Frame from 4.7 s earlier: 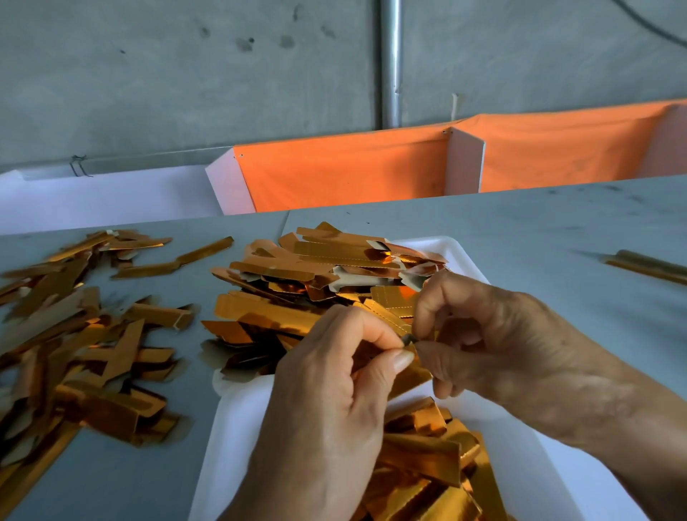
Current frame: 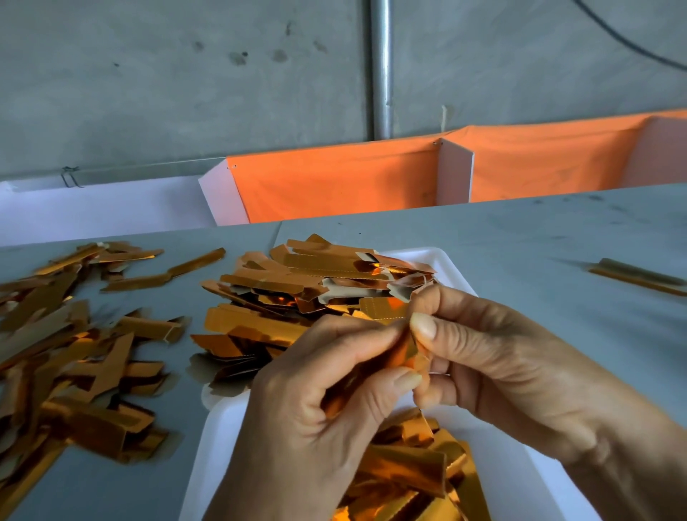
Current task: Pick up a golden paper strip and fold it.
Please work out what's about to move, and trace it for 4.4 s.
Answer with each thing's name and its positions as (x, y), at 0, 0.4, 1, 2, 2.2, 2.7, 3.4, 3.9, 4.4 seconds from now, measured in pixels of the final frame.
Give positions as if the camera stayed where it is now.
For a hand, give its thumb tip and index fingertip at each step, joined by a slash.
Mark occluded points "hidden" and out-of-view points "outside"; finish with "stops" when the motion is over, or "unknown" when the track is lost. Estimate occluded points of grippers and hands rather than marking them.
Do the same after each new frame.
golden paper strip: (384, 367) (387, 360) (410, 380) hidden hidden hidden hidden hidden hidden
golden paper strip: hidden hidden (371, 334) (378, 333) (376, 345) (402, 334) (404, 364) (386, 338) (375, 338)
left hand: (421, 372)/(422, 327) (425, 378)/(421, 329) (407, 350)/(396, 326) (355, 341)/(367, 329) (353, 341)/(362, 321) (401, 361)/(413, 331) (381, 348)/(394, 353) (438, 380)/(389, 282) (432, 375)/(395, 281)
right hand: (404, 329)/(413, 337) (423, 339)/(413, 338) (434, 380)/(421, 364) (377, 337)/(387, 323) (383, 337)/(388, 343) (419, 310)/(409, 325) (425, 302)/(407, 282) (424, 324)/(409, 315) (407, 339)/(406, 343)

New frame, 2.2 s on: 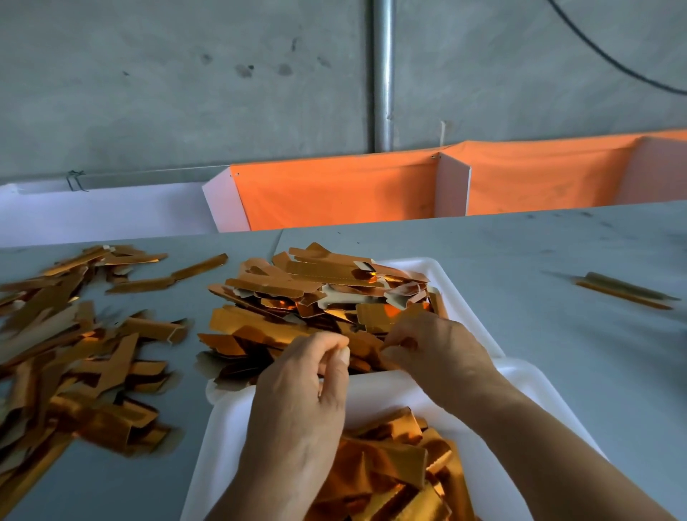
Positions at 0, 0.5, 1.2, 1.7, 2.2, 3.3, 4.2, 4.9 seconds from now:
golden paper strip: (370, 347) (392, 333) (393, 360) (377, 336) (368, 337) (402, 348) (391, 354) (395, 355)
left hand: (348, 341)/(357, 323) (390, 357)/(402, 332) (372, 345)/(385, 351) (421, 371)/(381, 286) (415, 367)/(386, 286) (450, 405)/(401, 293) (410, 411)/(385, 344) (409, 349)/(401, 329)
right hand: (377, 340)/(381, 346) (407, 312)/(399, 326) (414, 306)/(398, 288) (414, 326)/(401, 319) (398, 341)/(398, 345) (433, 310)/(424, 319) (403, 333)/(381, 346) (409, 328)/(398, 336)

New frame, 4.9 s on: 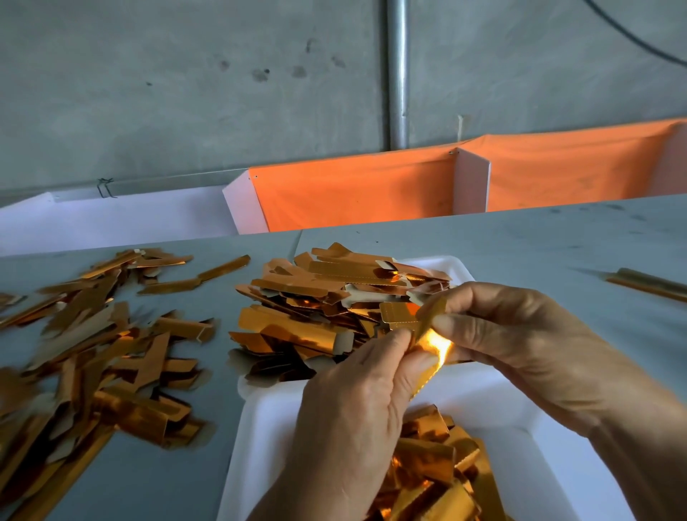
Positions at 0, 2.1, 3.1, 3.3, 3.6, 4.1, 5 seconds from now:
golden paper strip: (425, 352) (408, 344) (406, 353) (403, 354) (403, 354) (402, 356) (409, 358)
left hand: (439, 346)/(427, 327) (433, 372)/(437, 320) (435, 376)/(442, 323) (430, 377)/(437, 322) (427, 379)/(435, 330) (421, 377)/(432, 322) (426, 370)/(434, 317)

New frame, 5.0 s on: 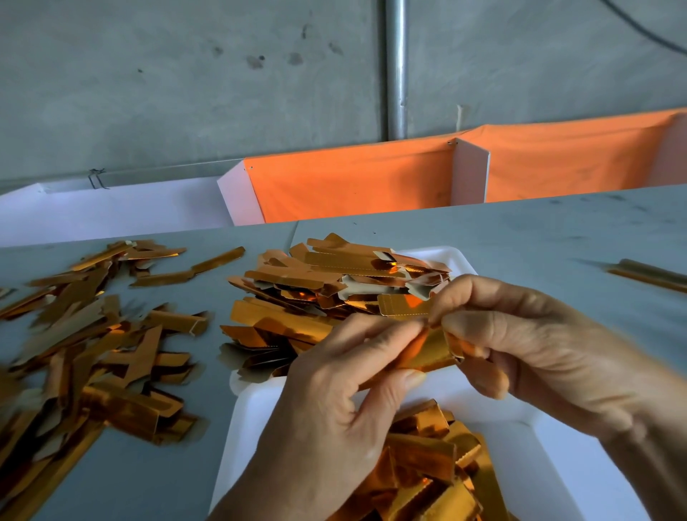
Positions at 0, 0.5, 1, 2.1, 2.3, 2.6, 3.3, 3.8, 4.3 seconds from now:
golden paper strip: (410, 353) (414, 353) (425, 353) (407, 345) (399, 347) (398, 337) (382, 334) (401, 379) (405, 350)
left hand: (428, 366)/(436, 309) (420, 369)/(433, 313) (426, 369)/(434, 307) (421, 356)/(435, 299) (415, 356)/(434, 299) (425, 353)/(432, 301) (411, 330)/(384, 270) (399, 328)/(433, 323) (440, 360)/(434, 293)
right hand: (453, 334)/(428, 324) (454, 352)/(437, 335) (450, 345)/(440, 331) (431, 311)/(436, 321) (436, 330)/(431, 328) (440, 309)/(397, 344) (383, 411)/(388, 370) (442, 301)/(419, 296) (429, 317)/(424, 311)

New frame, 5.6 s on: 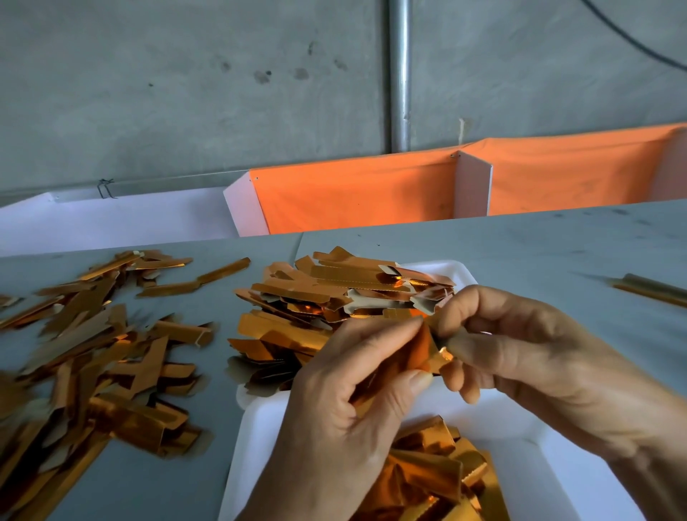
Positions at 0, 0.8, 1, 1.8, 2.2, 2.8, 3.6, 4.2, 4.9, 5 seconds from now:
golden paper strip: (401, 363) (413, 374) (416, 377) (407, 372) (403, 378) (416, 370) (417, 450) stops
golden paper strip: hidden hidden hidden hidden hidden hidden (486, 317) (466, 321) (376, 350) (384, 353)
left hand: (431, 375)/(433, 307) (438, 381)/(444, 321) (442, 387)/(448, 329) (423, 381)/(429, 350) (430, 379)/(437, 351) (430, 378)/(426, 353) (404, 374)/(417, 370) (404, 379)/(422, 375) (367, 348)/(386, 339) (367, 346)/(382, 329)
right hand: (465, 374)/(442, 346) (464, 363)/(435, 336) (450, 369)/(439, 347) (426, 342)/(435, 343) (442, 348)/(428, 341) (419, 345)/(420, 360) (427, 349)/(429, 375) (442, 332)/(457, 352) (402, 337)/(404, 342) (415, 329)/(409, 324)

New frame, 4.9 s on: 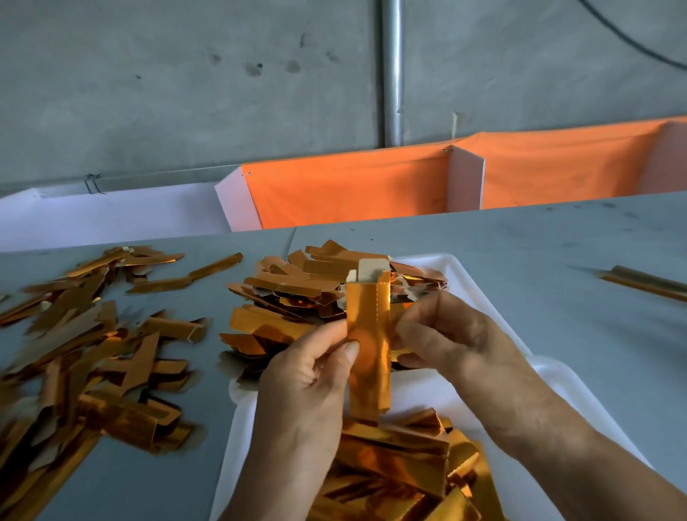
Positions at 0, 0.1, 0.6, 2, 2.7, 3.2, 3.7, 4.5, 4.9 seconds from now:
golden paper strip: (368, 342) (376, 345) (389, 367) (408, 333) (409, 332) (404, 331) (414, 329) (424, 344) (426, 349)
left hand: (359, 340)/(378, 330) (360, 338)/(374, 320) (390, 346)/(415, 329) (433, 366)/(422, 306) (416, 360)/(400, 308) (399, 390)/(391, 325) (407, 356)/(400, 285) (412, 366)/(437, 293) (419, 372)/(445, 303)
right hand: (394, 329)/(396, 334) (406, 320)/(401, 315) (421, 320)/(401, 311) (430, 323)/(418, 333) (414, 318)/(408, 337) (423, 300)/(398, 321) (440, 318)/(419, 314) (436, 323)/(423, 333) (421, 338)/(425, 344)

